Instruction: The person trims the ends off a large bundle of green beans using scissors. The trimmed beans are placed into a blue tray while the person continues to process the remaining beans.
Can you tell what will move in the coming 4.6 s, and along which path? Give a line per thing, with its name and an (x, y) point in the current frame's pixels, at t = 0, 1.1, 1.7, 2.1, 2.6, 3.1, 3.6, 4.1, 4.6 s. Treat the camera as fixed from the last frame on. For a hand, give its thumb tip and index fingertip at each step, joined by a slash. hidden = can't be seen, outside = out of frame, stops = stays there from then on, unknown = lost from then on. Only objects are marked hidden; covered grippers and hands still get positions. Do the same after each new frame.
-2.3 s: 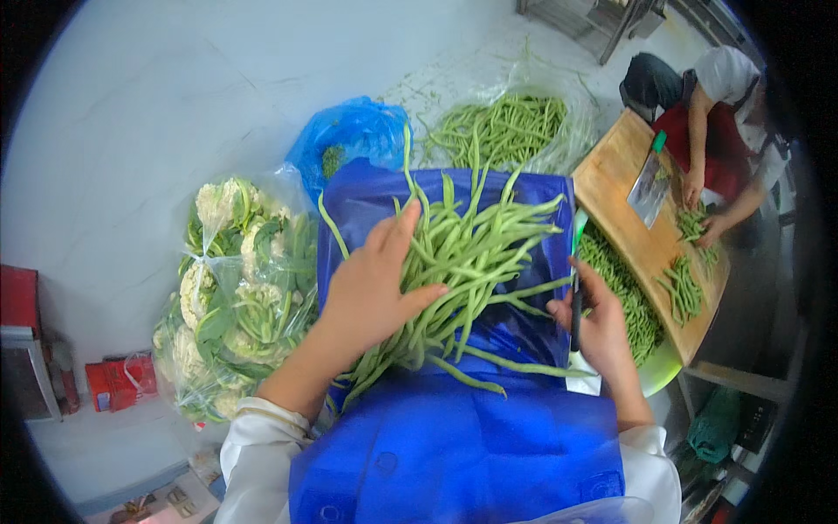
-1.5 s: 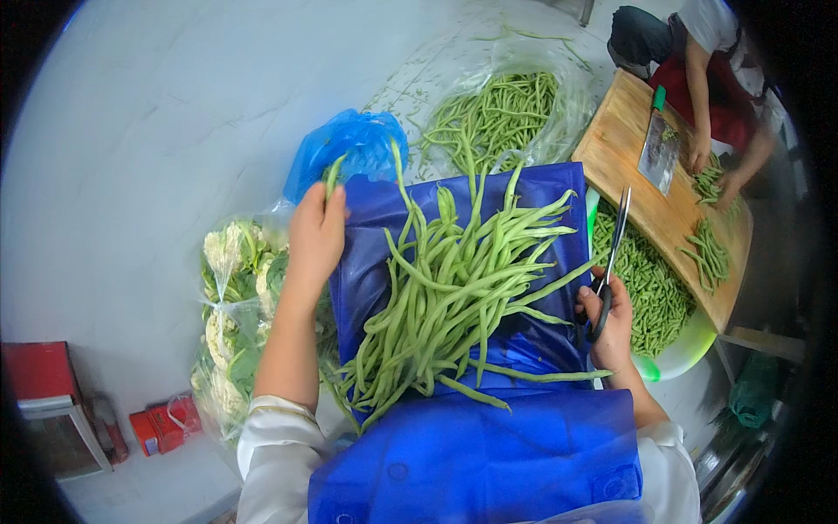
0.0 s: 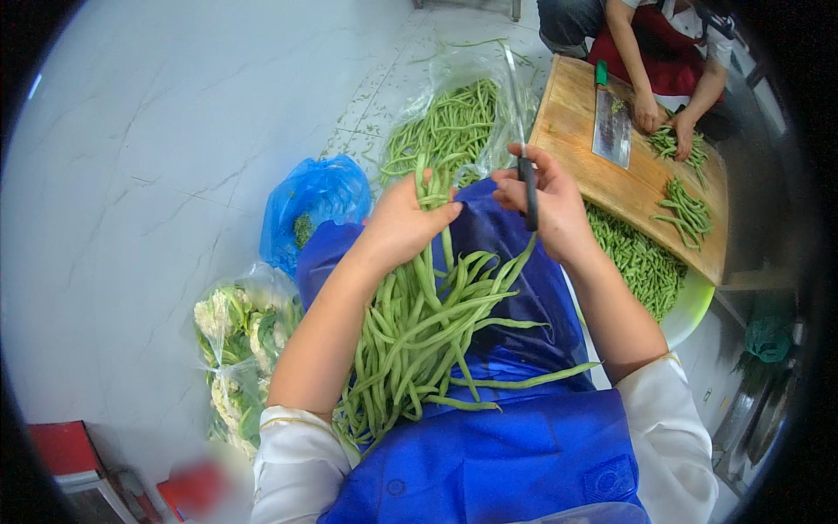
black-handled scissors: (526, 170) (544, 190) (603, 283) (580, 340) (590, 290) (557, 273) (443, 251) (395, 338) (426, 325)
bundle of green beans: (428, 216) (136, 264) (481, 342) (470, 347) (466, 314) (409, 328) (333, 313) (343, 349) (319, 357)
left hand: (470, 212)/(454, 189) (57, 149)/(77, 118) (514, 356)/(517, 293) (482, 400)/(490, 315) (469, 351)/(483, 292) (420, 368)/(410, 309) (339, 301)/(334, 266) (308, 354)/(359, 306) (331, 369)/(341, 329)
right hand: (504, 181)/(508, 151) (517, 204)/(532, 155) (583, 310)/(592, 270) (563, 372)/(563, 339) (576, 312)/(575, 270) (532, 294)/(547, 239) (430, 293)/(427, 235) (408, 377)/(385, 341) (414, 369)/(398, 334)

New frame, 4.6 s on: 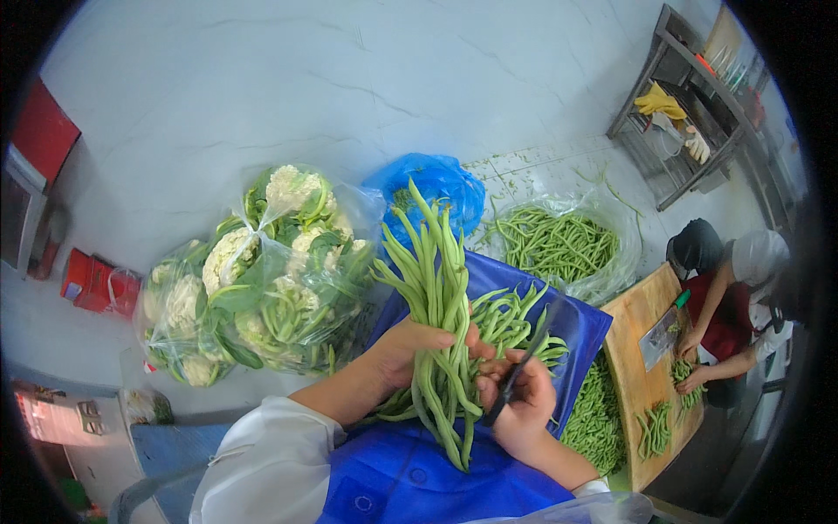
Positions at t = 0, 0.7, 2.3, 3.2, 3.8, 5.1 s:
black-handled scissors: (524, 360) (496, 296) (498, 317) (506, 350) (497, 364) (492, 344)
bundle of green beans: (441, 321) (385, 224) (359, 281) (360, 289) (363, 297) (368, 296)
left hand: (458, 340)/(471, 316) (421, 256)/(408, 216) (349, 281)/(341, 255) (364, 302)/(356, 276) (376, 316)/(369, 290) (363, 314)/(361, 285)
right hand: (478, 383)/(504, 352) (470, 355)/(504, 294) (485, 366)/(497, 333) (495, 417)/(506, 354) (481, 411)/(496, 363) (490, 385)/(503, 338)

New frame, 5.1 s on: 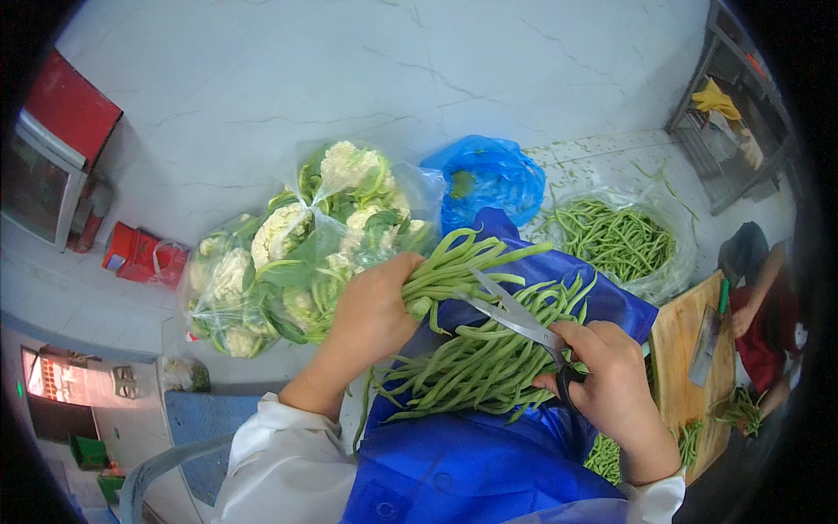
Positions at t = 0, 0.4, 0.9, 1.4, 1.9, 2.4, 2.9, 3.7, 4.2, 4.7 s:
black-handled scissors: (550, 341) (557, 336) (533, 340) (520, 328) (581, 339) (550, 367) (535, 373) (575, 336) (558, 362) (551, 324)
bundle of green beans: (426, 279) (409, 275) (419, 283) (422, 282) (375, 256) (392, 275) (408, 293) (372, 241) (432, 217) (447, 229)
left hand: (418, 298)/(419, 267) (403, 294)/(402, 261) (419, 307)/(424, 274) (417, 306)/(419, 268) (398, 274)/(398, 241) (421, 306)/(420, 252) (434, 321)/(441, 264) (409, 251)/(397, 213) (408, 180)/(428, 190) (431, 192)/(446, 200)
right hand: (543, 384)/(562, 335) (543, 376)/(557, 340) (531, 377)/(548, 324) (508, 386)/(532, 333) (552, 370)/(576, 337) (522, 412)/(541, 369) (521, 426)/(527, 371) (530, 398)/(544, 351) (518, 406)/(554, 346) (517, 369)/(549, 320)

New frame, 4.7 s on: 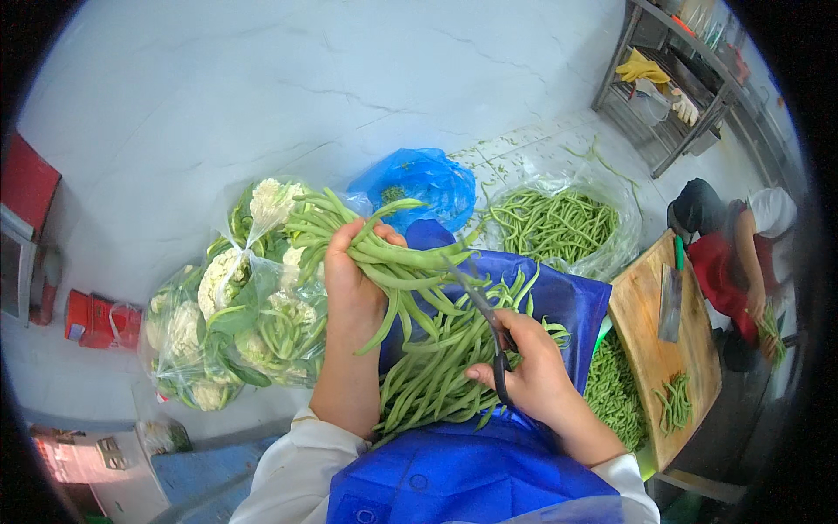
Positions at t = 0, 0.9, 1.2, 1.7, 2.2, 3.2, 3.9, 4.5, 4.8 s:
black-handled scissors: (495, 325) (511, 330) (488, 304) (508, 360) (524, 374) (529, 381) (516, 388) (496, 389) (493, 354)
bundle of green beans: (373, 252) (376, 259) (383, 265) (391, 258) (381, 258) (377, 234) (343, 230) (340, 240) (369, 242)
left hand: (352, 217)/(368, 222) (357, 225)/(368, 226) (371, 226)/(384, 230) (372, 229)/(394, 236) (360, 223)/(376, 232) (371, 197)/(381, 203) (336, 201)/(343, 204) (304, 208)/(324, 207) (329, 210)/(353, 210)
right hand: (471, 375)/(493, 321) (481, 362)/(498, 326) (481, 352)/(488, 307) (493, 411)/(508, 356) (500, 418)/(515, 375) (537, 435)/(540, 397) (517, 433)/(514, 402) (496, 432)/(501, 396) (471, 404)/(491, 351)

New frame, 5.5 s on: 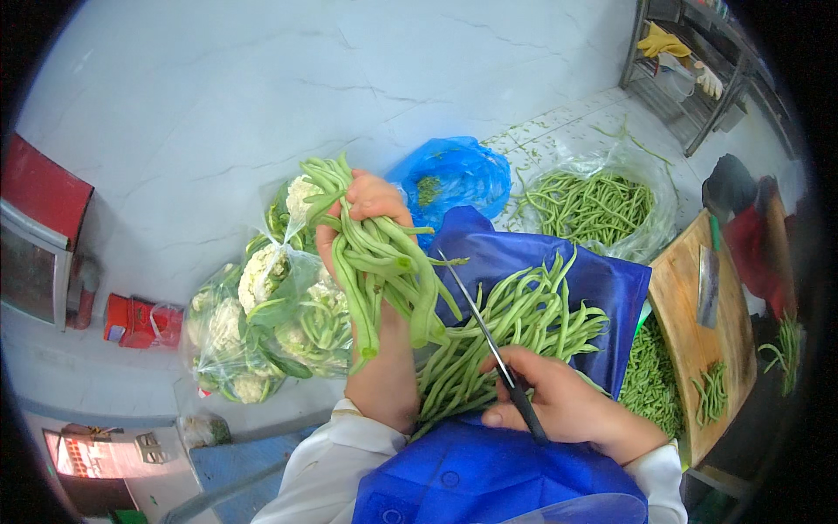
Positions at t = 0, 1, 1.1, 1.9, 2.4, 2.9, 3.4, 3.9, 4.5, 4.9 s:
black-handled scissors: (500, 364) (559, 309) (558, 301) (563, 278) (576, 314) (544, 375) (532, 382) (559, 375) stops
bundle of green beans: (369, 252) (416, 263) (419, 269) (437, 266) (412, 236) (367, 203) (384, 176) (672, 230) (744, 361) (710, 387)
left hand: (330, 198)/(348, 171) (394, 205)/(414, 213) (399, 206)/(418, 220) (432, 215)/(458, 216) (382, 198)/(402, 198) (379, 174)/(381, 173) (412, 189)/(389, 155) (616, 260)/(641, 187) (524, 225)/(524, 158) (464, 254)/(466, 212)
right hand: (485, 417)/(490, 372) (561, 342)/(571, 302) (570, 333)/(575, 291) (600, 278)/(586, 250) (567, 347)/(577, 313) (571, 397)/(556, 361) (563, 400)/(549, 358) (594, 232)/(594, 197) (737, 360)/(749, 352) (710, 389)/(726, 379)

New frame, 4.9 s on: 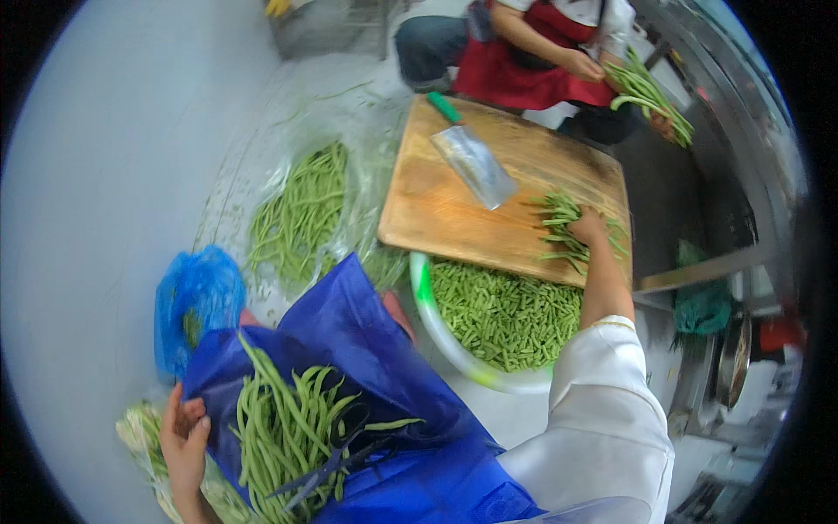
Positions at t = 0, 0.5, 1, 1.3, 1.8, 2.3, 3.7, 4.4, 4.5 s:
black-handled scissors: (334, 465) (334, 465) (320, 470) (320, 462) (300, 431) (329, 453) outside stops
bundle of green beans: hidden hidden (271, 457) (276, 459) (294, 441) (255, 469) (193, 489) (234, 426) (237, 421)
left hand: (203, 417)/(178, 381) (225, 440)/(204, 415) (258, 481)/(248, 464) (303, 505)/(252, 453) (324, 475)/(268, 430) (278, 503)/(229, 449) (208, 516)/(170, 455) (262, 482)/(215, 426) (268, 483)/(219, 426)
right hand: (578, 228)/(588, 203) (443, 339)/(427, 324) (387, 441)/(340, 437) (392, 443)/(345, 428) (372, 409)/(337, 376) (392, 435)/(369, 401) (261, 401)/(251, 392) (238, 442)/(227, 420) (244, 439)/(233, 417)

